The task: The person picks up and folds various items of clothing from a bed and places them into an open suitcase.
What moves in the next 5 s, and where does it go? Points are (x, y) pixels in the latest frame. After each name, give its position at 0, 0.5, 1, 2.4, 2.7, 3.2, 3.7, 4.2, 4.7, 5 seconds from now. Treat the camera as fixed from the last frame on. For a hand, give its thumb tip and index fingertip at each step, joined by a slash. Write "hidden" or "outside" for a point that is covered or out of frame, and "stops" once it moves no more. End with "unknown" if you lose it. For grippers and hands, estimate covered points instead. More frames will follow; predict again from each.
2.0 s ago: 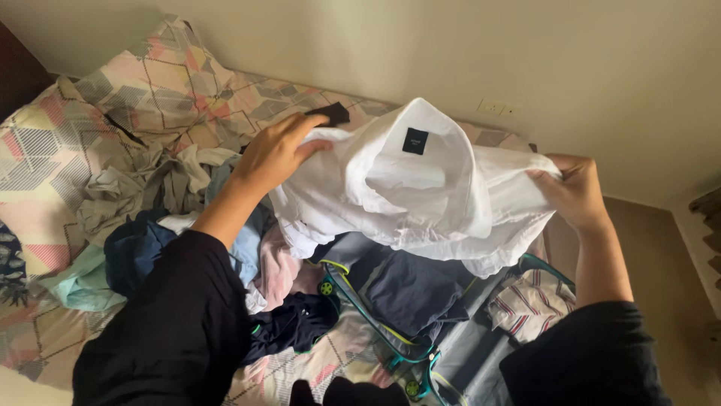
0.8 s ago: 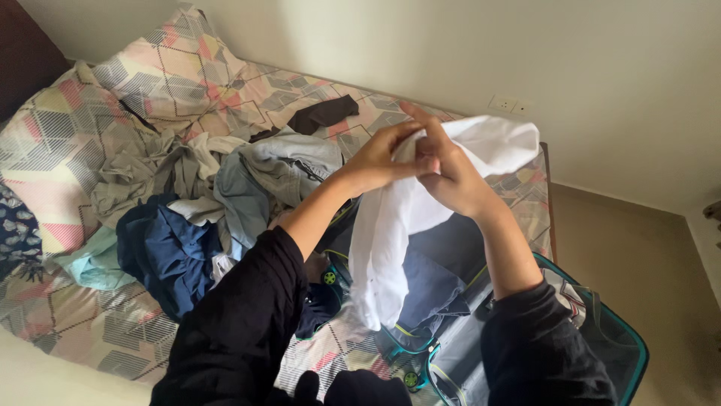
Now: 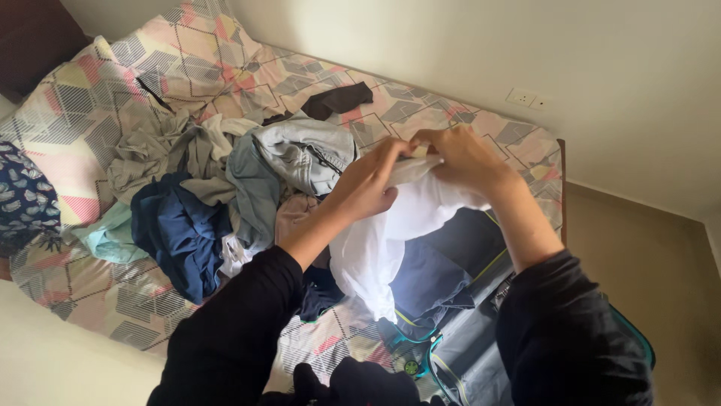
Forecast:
white collared shirt: (394, 220) (428, 185) (426, 173) (395, 236) (397, 229) (401, 236) (391, 240) (386, 250) (339, 251) (331, 263)
left hand: (391, 185)/(407, 149) (359, 202)/(363, 166) (365, 190)/(371, 187) (355, 212)/(359, 209) (366, 222)/(375, 199) (385, 230)/(381, 186) (377, 241)/(385, 187) (343, 205)/(305, 192) (318, 250)/(344, 220) (319, 254)/(351, 239)
right hand: (434, 164)/(416, 147) (505, 112)/(484, 99) (487, 96)/(471, 103) (424, 229)/(445, 228) (429, 207)/(433, 187) (434, 219)/(436, 203) (387, 246)/(415, 182) (407, 196)/(420, 210) (355, 225)/(339, 230) (343, 239)/(308, 250)

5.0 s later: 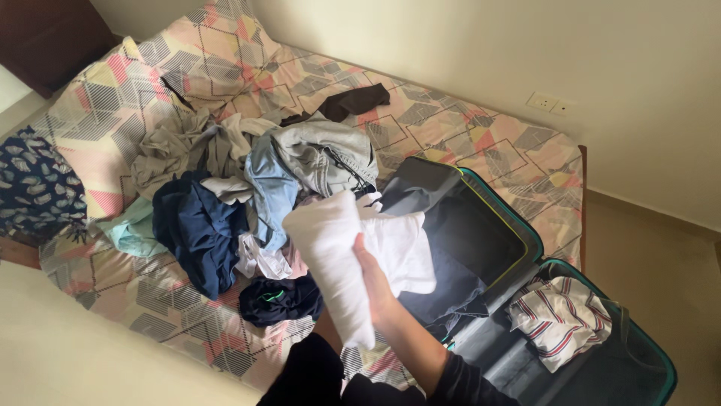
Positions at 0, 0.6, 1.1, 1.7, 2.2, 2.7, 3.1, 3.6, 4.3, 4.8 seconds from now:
white collared shirt: (347, 259) (380, 268) (374, 276) (363, 288) (364, 298) (393, 291) (421, 310) (499, 369) (517, 391) (542, 405)
left hand: (335, 250)/(367, 236) (334, 261)/(361, 249) (335, 257)/(356, 249) (333, 236)/(347, 236) (346, 240)/(360, 242) (377, 292)/(377, 275) (411, 316)/(404, 297) (498, 383)/(466, 348) outside/(470, 373) outside
right hand: (361, 236)/(325, 246) (412, 234)/(428, 231) (406, 245)/(408, 239) (393, 258)/(386, 258) (388, 277)/(377, 278) (431, 292)/(421, 285) (450, 332)/(440, 310) (532, 384)/(525, 379) outside/(537, 401) outside

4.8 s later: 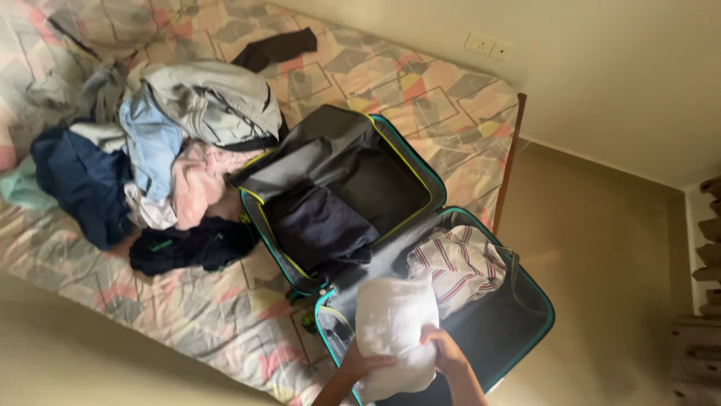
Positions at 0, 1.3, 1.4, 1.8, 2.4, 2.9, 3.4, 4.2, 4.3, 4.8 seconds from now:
white collared shirt: (395, 332) (448, 270) (454, 267) (448, 269) (411, 271) (406, 270) (412, 271) (436, 254) stops
white garment with red stripes: (460, 266) (460, 266) (460, 266) (460, 266) (457, 251) (462, 252) (485, 257) stops
left hand: (394, 361)/(387, 335) (443, 287)/(427, 286) (450, 281)/(445, 286) (443, 269)/(441, 264) (399, 269)/(404, 268) (393, 268)/(400, 269) (399, 268)/(404, 270) (430, 257)/(408, 254) (424, 254)/(397, 241) (423, 270)/(426, 245)
right hand: (425, 334)/(423, 331) (467, 267)/(464, 265) (476, 259)/(474, 261) (468, 257)/(467, 258) (474, 246)/(483, 235) (471, 241)/(476, 242) (437, 309)/(434, 287) (453, 268)/(463, 267) (448, 270)/(483, 272) (426, 272)/(440, 253)

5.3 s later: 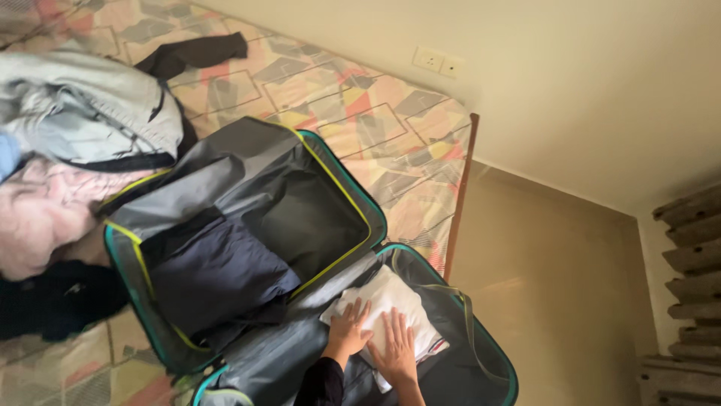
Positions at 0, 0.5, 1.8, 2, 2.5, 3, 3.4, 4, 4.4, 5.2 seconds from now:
light grey sweatpants: (90, 111) (90, 111) (90, 111) (90, 111) (90, 111) (90, 111) (90, 111) (90, 111) (84, 107) outside
light blue jeans: (8, 156) (8, 156) (8, 156) (8, 156) (8, 156) (8, 156) (8, 156) outside outside outside
left hand: (372, 334)/(370, 299) (344, 375)/(343, 347) outside outside/(146, 388) (82, 364)/(82, 346) outside outside outside (56, 145)/(67, 133) outside
right hand: (366, 340)/(383, 306) (363, 346)/(386, 301) outside/(229, 386) (223, 401)/(233, 371) (161, 355)/(170, 333) (21, 286)/(28, 265) (15, 262)/(21, 242) (56, 242)/(65, 227) (69, 236)/(80, 224) (80, 217)/(114, 216)

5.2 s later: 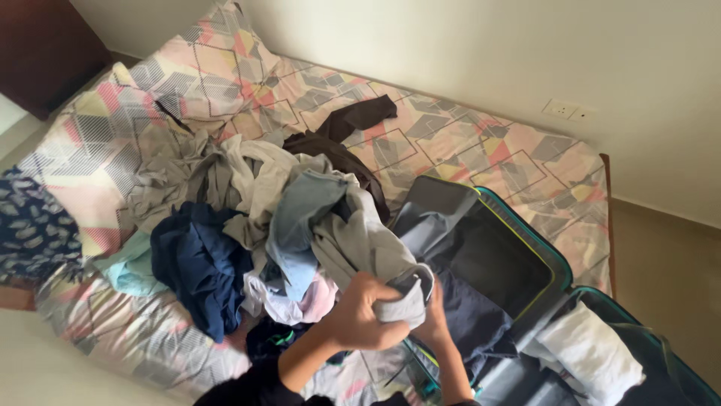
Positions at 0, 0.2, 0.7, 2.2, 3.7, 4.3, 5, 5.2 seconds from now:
light grey sweatpants: (370, 259) (394, 295) (473, 320) (464, 292) (479, 331) (511, 314) (563, 230) (560, 291)
left hand: (400, 321)/(392, 317) (425, 339)/(423, 327) (357, 292)/(351, 287) (377, 249)/(359, 216) (455, 339)/(432, 355) (487, 344)/(449, 315) (432, 337)/(423, 321) (483, 330)/(484, 342)
right hand: (418, 283)/(418, 277) (407, 326)/(410, 304) (681, 247)/(614, 257) (592, 248)/(582, 215) (521, 290)/(518, 273) (653, 247)/outside outside outside

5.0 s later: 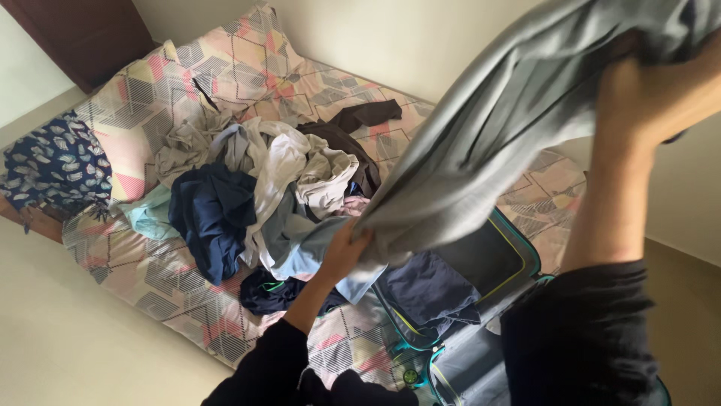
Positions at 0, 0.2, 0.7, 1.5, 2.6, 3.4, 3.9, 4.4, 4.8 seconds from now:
light grey sweatpants: (479, 147) (475, 198) (419, 241) (394, 237) (390, 232) (403, 226) (408, 226) (418, 231) (428, 222)
left hand: (380, 246)/(377, 240) (412, 222)/(418, 246) (377, 171)/(403, 187) (342, 178)/(357, 185) (355, 182)/(350, 169) (367, 178)/(368, 158) (374, 178)/(369, 162) (393, 191)/(374, 132) (402, 184)/(388, 133)
right hand: (636, 59)/(672, 30) (645, 28)/outside (490, 185)/(500, 197) (469, 202)/(476, 198) (453, 206)/(448, 205) (455, 213)/(453, 197) (458, 212)/(463, 194) (466, 220)/(470, 207) (483, 204)/(486, 197)

